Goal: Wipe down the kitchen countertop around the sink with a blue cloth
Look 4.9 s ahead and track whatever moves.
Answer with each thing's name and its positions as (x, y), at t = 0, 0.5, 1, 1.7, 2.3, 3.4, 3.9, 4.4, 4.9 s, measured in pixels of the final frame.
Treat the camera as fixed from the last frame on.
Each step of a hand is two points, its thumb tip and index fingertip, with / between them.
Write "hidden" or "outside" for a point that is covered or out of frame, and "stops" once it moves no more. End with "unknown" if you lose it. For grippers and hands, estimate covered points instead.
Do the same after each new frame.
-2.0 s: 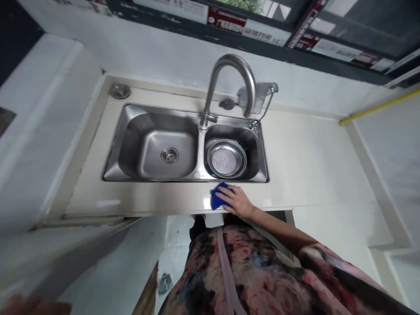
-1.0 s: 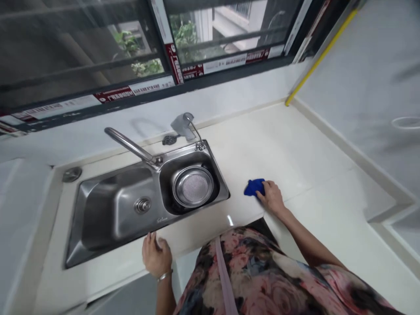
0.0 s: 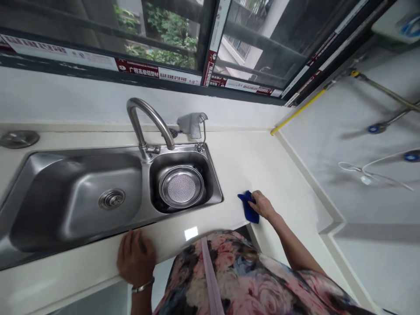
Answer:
blue cleaning cloth: (249, 206) (251, 207) (240, 178) (241, 196) (223, 158) (213, 144) (217, 153) (223, 178) (218, 161)
left hand: (145, 239)/(140, 229) (145, 239)/(139, 230) (144, 239)/(138, 230) (139, 231)/(123, 229) (139, 233)/(121, 232) (138, 236)/(126, 235) (140, 235)/(127, 232) (139, 238)/(126, 232) (130, 243)/(112, 242)
right hand: (250, 202)/(251, 200) (252, 201)/(253, 198) (249, 177)/(251, 175) (229, 204)/(224, 193) (212, 160)/(210, 153) (208, 152)/(203, 149) (208, 160)/(205, 157) (219, 189)/(214, 185) (213, 168)/(209, 162)

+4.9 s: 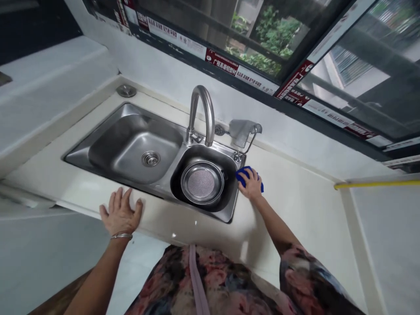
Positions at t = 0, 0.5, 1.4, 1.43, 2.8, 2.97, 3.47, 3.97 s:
blue cleaning cloth: (249, 179) (250, 164) (237, 238) (237, 239) (245, 167) (242, 173) (243, 186) (245, 165)
right hand: (239, 182)/(239, 174) (242, 162)/(243, 157) (233, 235)/(232, 223) (233, 235)/(233, 223) (242, 162)/(243, 158) (238, 170)/(240, 166) (238, 180)/(239, 175) (243, 157)/(246, 153)

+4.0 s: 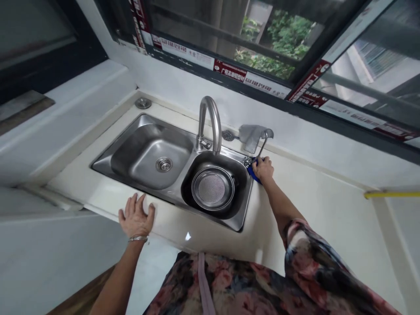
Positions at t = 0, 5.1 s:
blue cleaning cloth: (256, 170) (256, 183)
right hand: (254, 162)/(256, 158) (256, 185)/(253, 179)

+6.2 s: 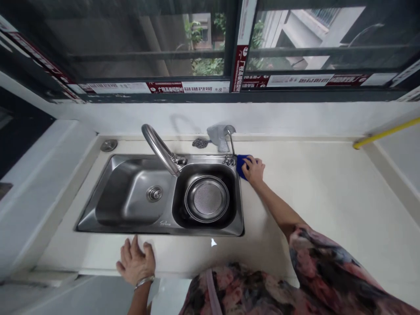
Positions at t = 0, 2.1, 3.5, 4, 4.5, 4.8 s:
blue cleaning cloth: (244, 166) (281, 226) (281, 244) (301, 189) (244, 172) (243, 197)
right hand: (245, 164)/(243, 160) (285, 232)/(279, 221) (286, 252)/(275, 238) (302, 189)/(307, 183) (242, 175)/(241, 165) (239, 203)/(235, 196)

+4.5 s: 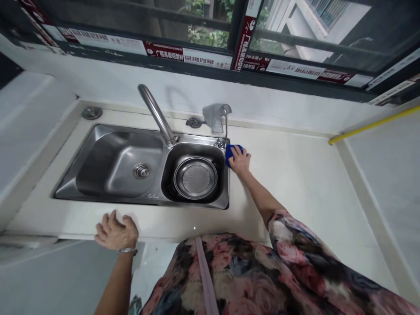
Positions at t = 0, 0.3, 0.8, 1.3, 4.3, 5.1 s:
blue cleaning cloth: (233, 155) (229, 177) (230, 203) (234, 156) (258, 214) (234, 175)
right hand: (231, 157)/(230, 148) (225, 181)/(222, 176) (231, 206)/(224, 198) (235, 156)/(234, 148) (263, 220)/(256, 207) (233, 178)/(232, 167)

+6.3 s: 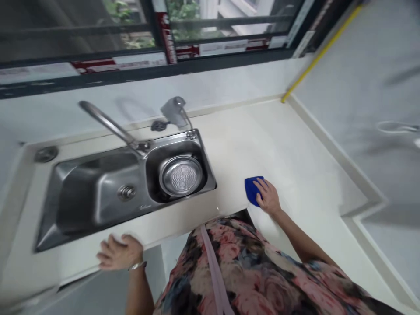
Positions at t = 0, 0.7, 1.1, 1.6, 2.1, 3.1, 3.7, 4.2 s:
blue cleaning cloth: (255, 190) (293, 160) (241, 143) (222, 173) (249, 196) (283, 207) (268, 207) (349, 304)
right hand: (258, 193)/(254, 182) (291, 158)/(299, 157) (238, 145)/(241, 138) (220, 177)/(220, 166) (250, 200)/(250, 188) (280, 207)/(290, 203) (264, 211)/(269, 200) (346, 304)/(357, 299)

